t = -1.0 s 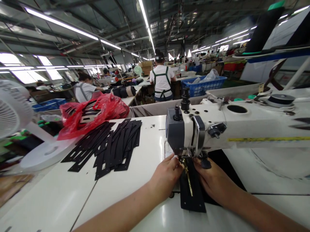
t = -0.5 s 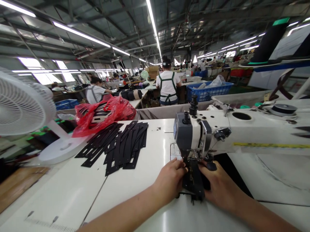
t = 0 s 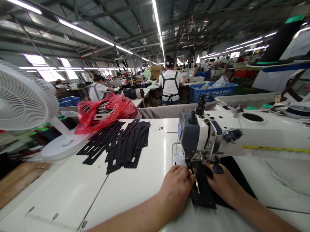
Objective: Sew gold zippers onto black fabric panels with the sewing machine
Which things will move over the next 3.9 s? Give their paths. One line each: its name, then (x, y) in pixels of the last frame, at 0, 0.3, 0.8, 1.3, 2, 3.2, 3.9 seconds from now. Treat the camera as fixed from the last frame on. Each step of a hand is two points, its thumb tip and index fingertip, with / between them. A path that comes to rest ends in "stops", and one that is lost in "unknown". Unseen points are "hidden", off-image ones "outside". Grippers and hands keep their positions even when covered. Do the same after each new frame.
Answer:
black fabric panel with gold zipper: (208, 182) (206, 183) (206, 182) (205, 179) (206, 174) (201, 168) (200, 167)
left hand: (193, 184)/(196, 177) (192, 182)/(196, 176) (192, 182)/(196, 177) (193, 192)/(197, 188) (193, 180)/(195, 179) (191, 172)/(191, 174) (189, 170)/(192, 172)
right hand: (202, 168)/(197, 170) (200, 167)/(200, 173) (200, 161)/(202, 167) (214, 201)/(198, 186) (211, 184)/(199, 182) (204, 169)/(197, 169) (205, 167)/(198, 168)

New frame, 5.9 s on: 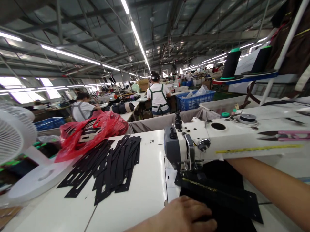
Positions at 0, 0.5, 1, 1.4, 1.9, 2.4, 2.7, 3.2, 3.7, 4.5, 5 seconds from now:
black fabric panel with gold zipper: (218, 197) (219, 194) (213, 202) (214, 212) (211, 210) (211, 210) (210, 209) (209, 207) (206, 206) (204, 202) (200, 205)
left hand: outside/(216, 228) outside/(231, 219) (181, 190)/(184, 185) (181, 189)/(184, 184) (182, 186)/(184, 185) (180, 183)/(184, 185) (181, 182)/(184, 183) (180, 181)/(183, 183) (180, 180)/(182, 183) (179, 178)/(183, 181) (182, 211)/(185, 203)

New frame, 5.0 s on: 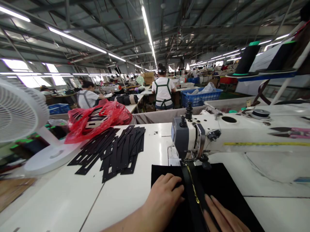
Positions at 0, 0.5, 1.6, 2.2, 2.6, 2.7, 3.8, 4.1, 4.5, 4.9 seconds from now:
black fabric panel with gold zipper: (201, 192) (211, 186) (210, 197) (213, 201) (218, 201) (219, 200) (211, 208) (210, 208) (208, 206) (213, 211)
left hand: (183, 196)/(187, 189) (218, 210)/(224, 205) (184, 192)/(187, 195) (183, 184)/(185, 186) (186, 183)/(186, 184) (185, 182)/(186, 184) (184, 180)/(188, 178) stops

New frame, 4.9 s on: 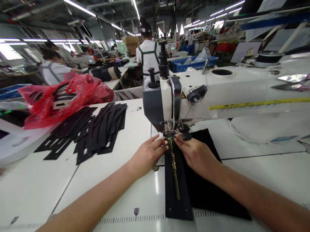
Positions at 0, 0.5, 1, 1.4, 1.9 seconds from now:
black fabric panel with gold zipper: (191, 175) (185, 171) (186, 167) (184, 164) (182, 154)
left hand: (164, 150)/(170, 149) (164, 150)/(170, 145) (167, 159)/(171, 153) (168, 155)/(171, 151) (168, 148)/(171, 147)
right hand: (181, 146)/(173, 140) (176, 149)/(170, 145) (178, 155)/(172, 145) (178, 152)/(171, 143) (175, 142)/(168, 138)

